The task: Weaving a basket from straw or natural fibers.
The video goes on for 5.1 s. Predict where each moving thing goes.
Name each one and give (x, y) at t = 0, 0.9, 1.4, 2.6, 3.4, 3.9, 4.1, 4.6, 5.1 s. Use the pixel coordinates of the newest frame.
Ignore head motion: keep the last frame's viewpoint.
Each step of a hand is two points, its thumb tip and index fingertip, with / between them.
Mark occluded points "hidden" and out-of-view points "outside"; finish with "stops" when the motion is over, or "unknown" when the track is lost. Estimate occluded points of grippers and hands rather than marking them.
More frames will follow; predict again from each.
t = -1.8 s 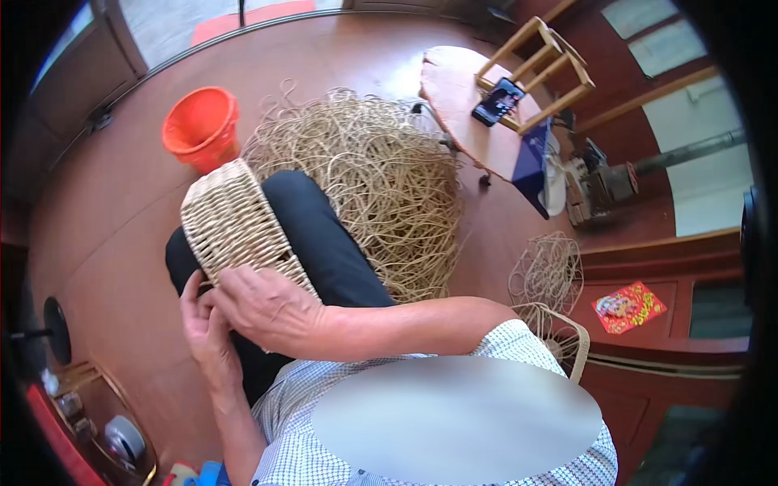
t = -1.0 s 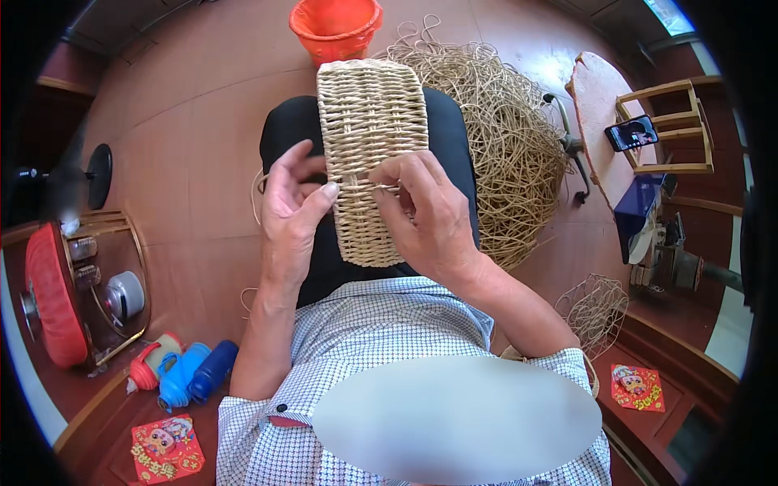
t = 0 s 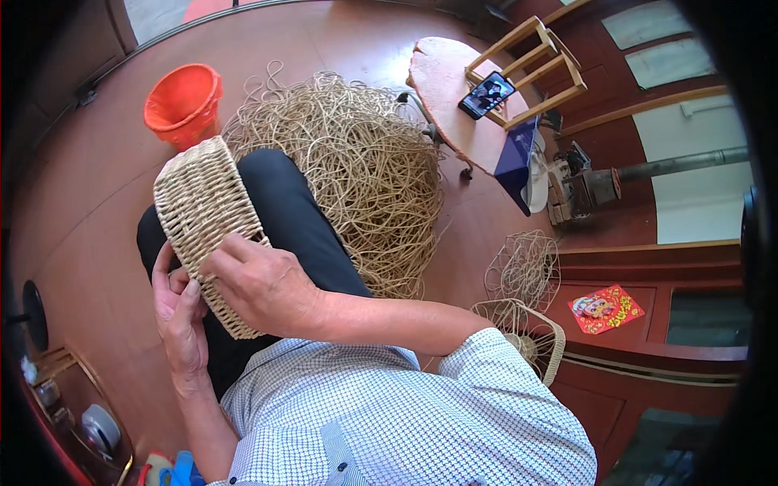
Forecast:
long twisted straw strand: (202, 278) (172, 277) (157, 291) (178, 267) (204, 327) (227, 313) (224, 309) (184, 310) (224, 317)
left hand: (197, 277)/(172, 242) (191, 291)/(172, 245) (186, 291)/(179, 246) (194, 285)/(181, 246) (52, 415)/(47, 394) unknown
right hand: (223, 279)/(217, 269) (201, 305)/(194, 287) (206, 308)/(192, 290) (198, 301)/(191, 281) (417, 159)/(416, 161) (409, 174)/(404, 179) (387, 200)/(381, 205) (241, 341)/(235, 334) (266, 301)/(261, 297)

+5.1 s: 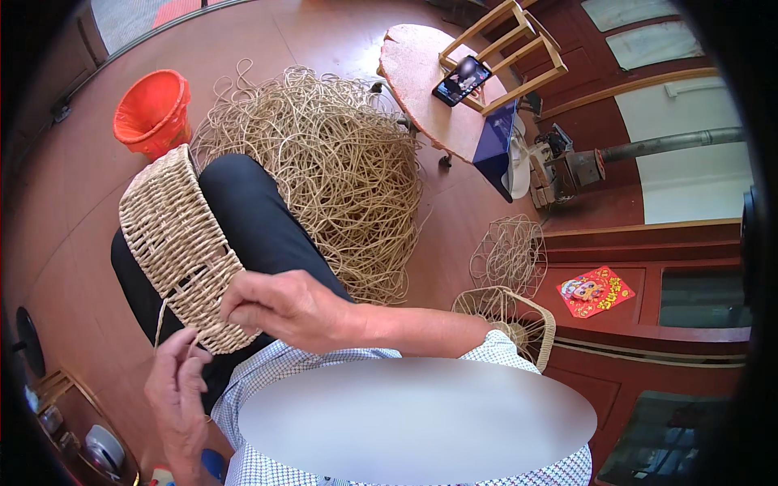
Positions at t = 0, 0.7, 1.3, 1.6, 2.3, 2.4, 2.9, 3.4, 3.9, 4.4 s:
long twisted straw strand: (198, 337) (163, 306) (169, 292) (169, 292) (203, 275) (206, 274) (147, 314) (202, 279) (195, 280) (186, 274)
left hand: (184, 352)/(189, 343) (158, 315)/(156, 307) (164, 292)/(163, 289) (164, 292)/(163, 289) (193, 283)/(190, 274) (192, 282)/(190, 275) (234, 304)/(223, 288) (200, 287)/(195, 274) (185, 296)/(184, 286) (178, 290)/(177, 278)
right hand: (236, 318)/(231, 314) (248, 260)/(245, 228) (217, 271)/(203, 232) (216, 275)/(205, 225) (218, 281)/(194, 218) (217, 281)/(192, 221) (212, 282)/(190, 222) (225, 275)/(208, 217) (234, 263)/(223, 220) (233, 263)/(223, 221)

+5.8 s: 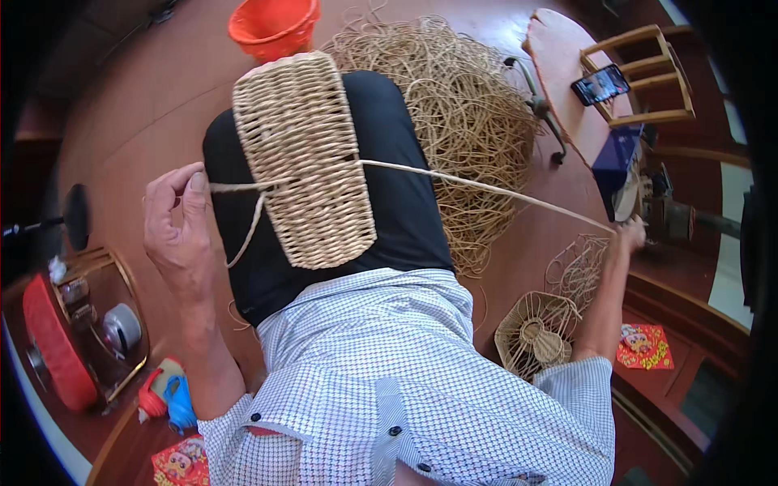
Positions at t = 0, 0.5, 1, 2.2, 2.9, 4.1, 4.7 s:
long twisted straw strand: (438, 175) (247, 188) (406, 174) (392, 156) (407, 163) (383, 160) (379, 145)
left hand: (198, 178)/(197, 169) (223, 172)/(228, 166) (167, 197)/(179, 185) (268, 187)/(256, 167) (289, 182)/(272, 157) (370, 171)/(370, 156) (335, 164)/(329, 158)
right hand: (626, 208)/(621, 202) (387, 156)/(382, 142) (534, 177)/(533, 168) (385, 159)/(376, 137) (377, 161)/(374, 169) (392, 157)/(397, 160) (415, 155)/(420, 129)

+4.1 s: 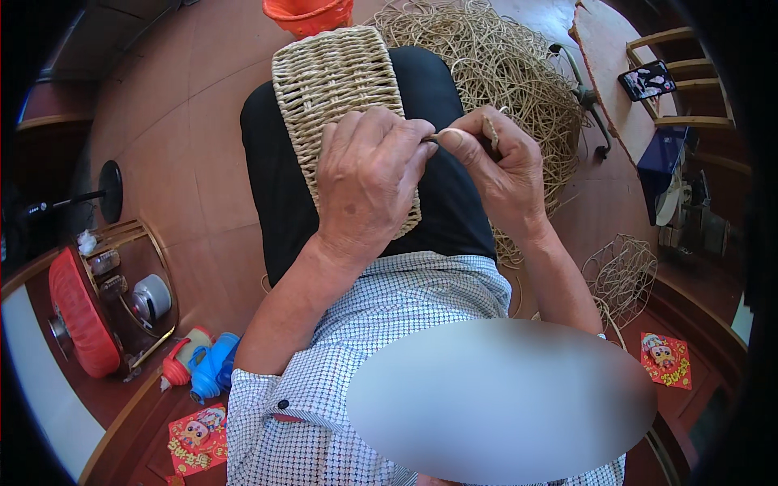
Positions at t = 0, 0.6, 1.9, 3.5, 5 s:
long twisted straw strand: (435, 137) (431, 121) (396, 231) (416, 78) (427, 147)
left hand: (421, 148)/(422, 132) (385, 138)/(379, 131) (340, 165)/(340, 157) (69, 137)/(77, 117) (174, 165)/(186, 163)
right hand: (444, 134)/(450, 139) (469, 135)/(474, 109) (419, 139)/(409, 127) (559, 98)/(562, 82) (441, 123)/(458, 106)

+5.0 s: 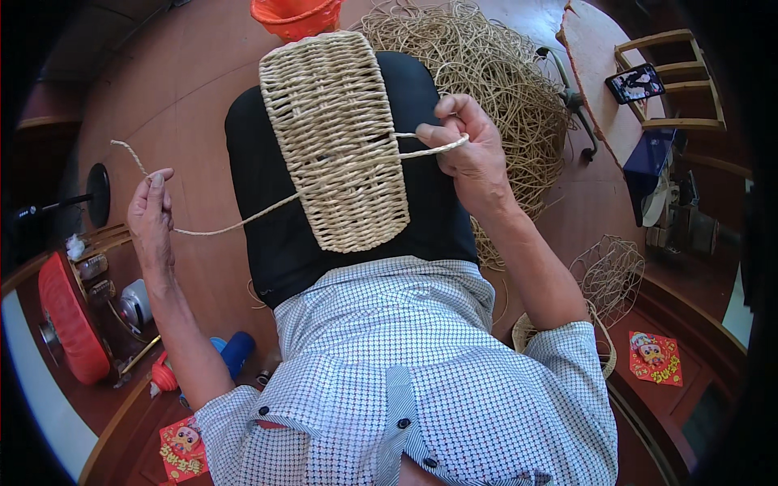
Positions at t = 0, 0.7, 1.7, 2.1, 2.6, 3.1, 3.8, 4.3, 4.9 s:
long twisted straw strand: (407, 154) (458, 213) (412, 143) (421, 124) (403, 116) (403, 111) (376, 122) (393, 121) (393, 120)
left hand: (157, 173)/(169, 170) (364, 227)/(399, 227) (308, 146)/(322, 124) (338, 157)/(338, 119) (336, 154)/(341, 120) (328, 162)/(332, 141) (344, 149)/(346, 143) (346, 140)/(348, 127) (346, 158)/(346, 146)
right hand: (421, 130)/(439, 113) (503, 160)/(498, 131) (435, 137)/(416, 136) (413, 142)/(407, 129) (387, 148)/(369, 110) (378, 148)/(361, 108) (358, 155)/(343, 116) (372, 155)/(363, 108) (369, 152)/(365, 109)

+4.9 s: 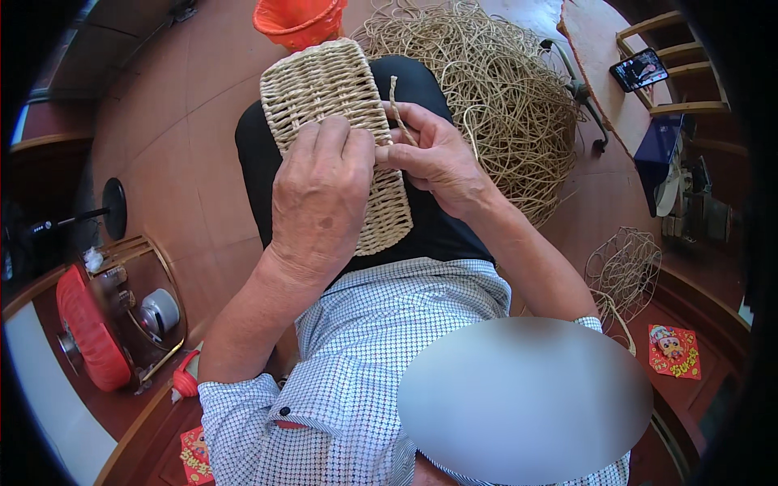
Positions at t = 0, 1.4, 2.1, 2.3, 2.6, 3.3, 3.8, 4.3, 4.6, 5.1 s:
long twisted straw strand: (401, 122) (399, 122) (402, 115) (394, 117) (394, 119) (394, 115) (407, 143) (405, 141) (408, 143) (403, 125)
left hand: (358, 161)/(357, 149) (353, 156)/(356, 148) (358, 154)/(361, 145) (357, 155)/(360, 147) (351, 153)/(349, 148) (361, 145)/(359, 139) (268, 159)/(269, 150) (285, 169)/(289, 162) stops
right hand: (379, 154)/(373, 113) (374, 151)/(378, 122) (376, 151)/(385, 116) (370, 156)/(376, 114) (377, 150)/(373, 119) (376, 147)/(379, 121) (413, 124)/(408, 107) (418, 140)/(427, 134) (406, 145)/(420, 142) (388, 133)/(393, 122)

